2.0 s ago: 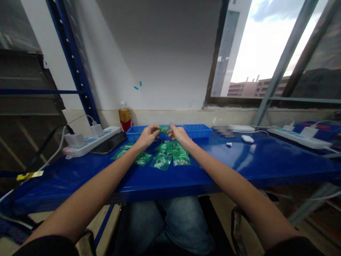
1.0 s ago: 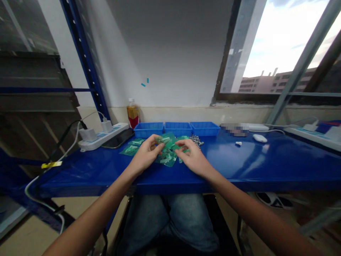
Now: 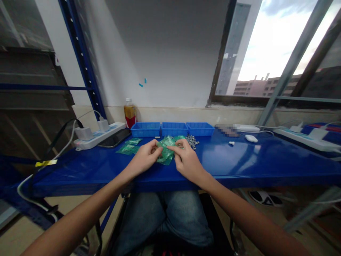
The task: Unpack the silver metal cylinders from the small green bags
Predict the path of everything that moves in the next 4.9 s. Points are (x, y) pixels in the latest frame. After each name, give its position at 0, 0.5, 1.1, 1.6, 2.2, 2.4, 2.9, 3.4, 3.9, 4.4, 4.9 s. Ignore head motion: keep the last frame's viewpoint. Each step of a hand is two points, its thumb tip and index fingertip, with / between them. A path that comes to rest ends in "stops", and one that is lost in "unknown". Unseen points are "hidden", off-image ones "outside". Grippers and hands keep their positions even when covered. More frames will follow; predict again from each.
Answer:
small green plastic bag: (167, 144) (170, 147) (165, 145) (169, 147) (184, 133) (184, 132) (184, 135) (184, 135) (186, 136) (190, 128) (170, 139)
blue plastic tray: (145, 129) (145, 129) (145, 129) (145, 129) (144, 130) (143, 130) (143, 130) (142, 131) (139, 135) (139, 137) (139, 137)
blue plastic tray: (200, 129) (200, 129) (200, 129) (200, 129) (203, 130) (204, 130) (204, 132) (204, 132) (206, 134) (204, 136) (204, 136)
left hand: (164, 149)/(161, 153) (170, 158)/(169, 158) (160, 150)/(159, 155) (168, 160)/(168, 160) (165, 133)/(166, 128) (164, 133)/(165, 133) (163, 133)/(165, 129) (162, 134)/(164, 131) (163, 135)/(164, 137) (166, 136)/(166, 132) (167, 134)/(168, 144)
right hand: (176, 153)/(167, 149) (176, 149)/(177, 158) (172, 155)/(167, 154) (171, 152)/(169, 154) (187, 125)/(186, 128) (186, 127)/(186, 130) (185, 129)/(185, 133) (185, 128)/(186, 133) (188, 130)/(188, 135) (195, 123)/(193, 127) (176, 141)/(173, 142)

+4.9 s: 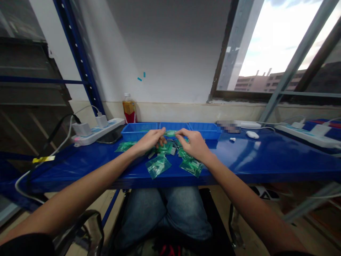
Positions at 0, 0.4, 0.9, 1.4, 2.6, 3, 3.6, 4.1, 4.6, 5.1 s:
small green plastic bag: (170, 134) (172, 137) (173, 141) (171, 141) (169, 145) (172, 140) (172, 133) (153, 114) (139, 130) (139, 130)
left hand: (167, 129)/(168, 139) (164, 139)/(166, 137) (165, 145)/(169, 142) (169, 135)/(167, 137) (167, 143)/(165, 139) (168, 139)/(172, 134) (172, 129)/(172, 139) (151, 118)/(150, 117) (165, 149)/(173, 144) (164, 144)/(166, 141)
right hand: (176, 136)/(173, 137) (177, 131)/(180, 143) (177, 138)/(176, 139) (176, 140)/(174, 140) (172, 150)/(173, 144) (175, 134)/(175, 143) (178, 135)/(177, 137) (175, 141)/(174, 138) (173, 146)/(175, 144) (172, 149)/(174, 145)

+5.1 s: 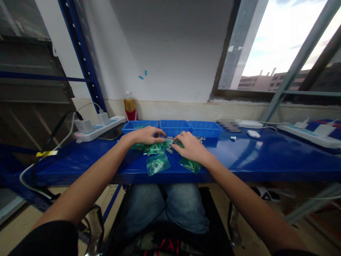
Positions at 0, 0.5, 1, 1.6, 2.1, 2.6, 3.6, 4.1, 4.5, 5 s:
small green plastic bag: (161, 144) (166, 139) (179, 125) (178, 131) (181, 130) (178, 132) (180, 127) (177, 128) (174, 130) (173, 127)
left hand: (164, 142)/(166, 138) (166, 130)/(167, 130) (170, 125)/(170, 125) (174, 126)/(171, 134) (173, 133)/(176, 133) (172, 123)/(174, 135) (175, 135)/(177, 135) (172, 126)/(172, 139) (171, 123)/(171, 138) (173, 129)/(167, 138)
right hand: (172, 146)/(174, 143) (171, 144)/(173, 141) (184, 122)/(178, 137) (186, 134)/(175, 127) (183, 124)/(184, 135) (182, 133)/(176, 131) (180, 128)/(178, 131) (179, 133)/(175, 130) (178, 134)/(173, 130) (180, 136)/(175, 127)

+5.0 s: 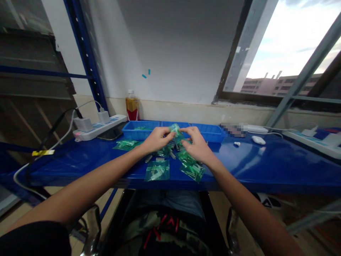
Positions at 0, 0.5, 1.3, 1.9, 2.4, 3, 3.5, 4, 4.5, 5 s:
small green plastic bag: (175, 132) (177, 131) (175, 134) (178, 134) (178, 133) (179, 130) (180, 138) (178, 134) (182, 135) (179, 133)
left hand: (175, 134)/(169, 142) (175, 138)/(175, 137) (169, 123)/(173, 142) (173, 133)/(177, 133) (173, 129)/(175, 140) (172, 133)/(173, 133) (175, 132)/(175, 140) (174, 133)/(174, 133) (179, 140)/(179, 138) (173, 130)/(171, 133)
right hand: (183, 142)/(178, 132) (181, 135)/(180, 135) (181, 138)/(180, 139) (181, 134)/(180, 139) (184, 134)/(180, 132) (180, 137)/(177, 133) (181, 139)/(177, 137) (183, 136)/(179, 136) (185, 134)/(181, 135) (183, 138)/(178, 134)

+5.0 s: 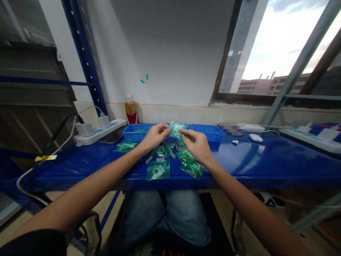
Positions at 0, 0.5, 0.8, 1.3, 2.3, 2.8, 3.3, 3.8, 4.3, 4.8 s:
small green plastic bag: (177, 132) (181, 133) (175, 135) (162, 119) (138, 131) stops
small green plastic bag: (162, 151) (162, 151) (162, 151) (162, 151) (167, 151) (174, 138) (183, 132) (176, 136) (182, 136) (174, 136)
left hand: (172, 130)/(170, 133) (176, 139)/(179, 139) (172, 127)/(173, 141) (158, 121)/(157, 125) (166, 148)/(171, 147) (171, 132)/(170, 132) (172, 136)/(175, 136) (173, 132)/(170, 138) (177, 141)/(177, 141) (172, 127)/(170, 142)
right hand: (182, 136)/(177, 133) (185, 135)/(184, 139) (183, 138)/(178, 137) (177, 143)/(173, 142) (173, 153)/(172, 152) (176, 139)/(173, 140) (183, 133)/(189, 123) (180, 143)/(175, 142) (181, 137)/(182, 142) (180, 141)/(175, 142)

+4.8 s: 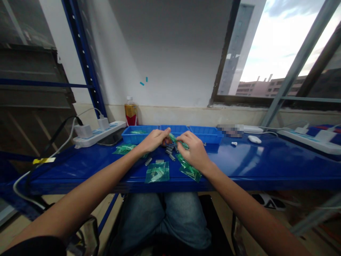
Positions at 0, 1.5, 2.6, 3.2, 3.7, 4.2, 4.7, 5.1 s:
small green plastic bag: (173, 138) (181, 142) (180, 137) (174, 138) (163, 120) (150, 126) (147, 128) (145, 130)
left hand: (171, 129)/(169, 144) (176, 142)/(180, 137) (176, 141)/(177, 141) (173, 132)/(170, 147) (161, 125)/(157, 132) (147, 117)/(141, 117) (158, 126)/(157, 124) (173, 134)/(172, 136)
right hand: (179, 143)/(175, 143) (181, 133)/(181, 141) (181, 132)/(178, 144) (180, 142)/(171, 138) (181, 143)/(172, 142) (178, 145)/(175, 145) (186, 148)/(183, 142) (185, 146)/(184, 137)

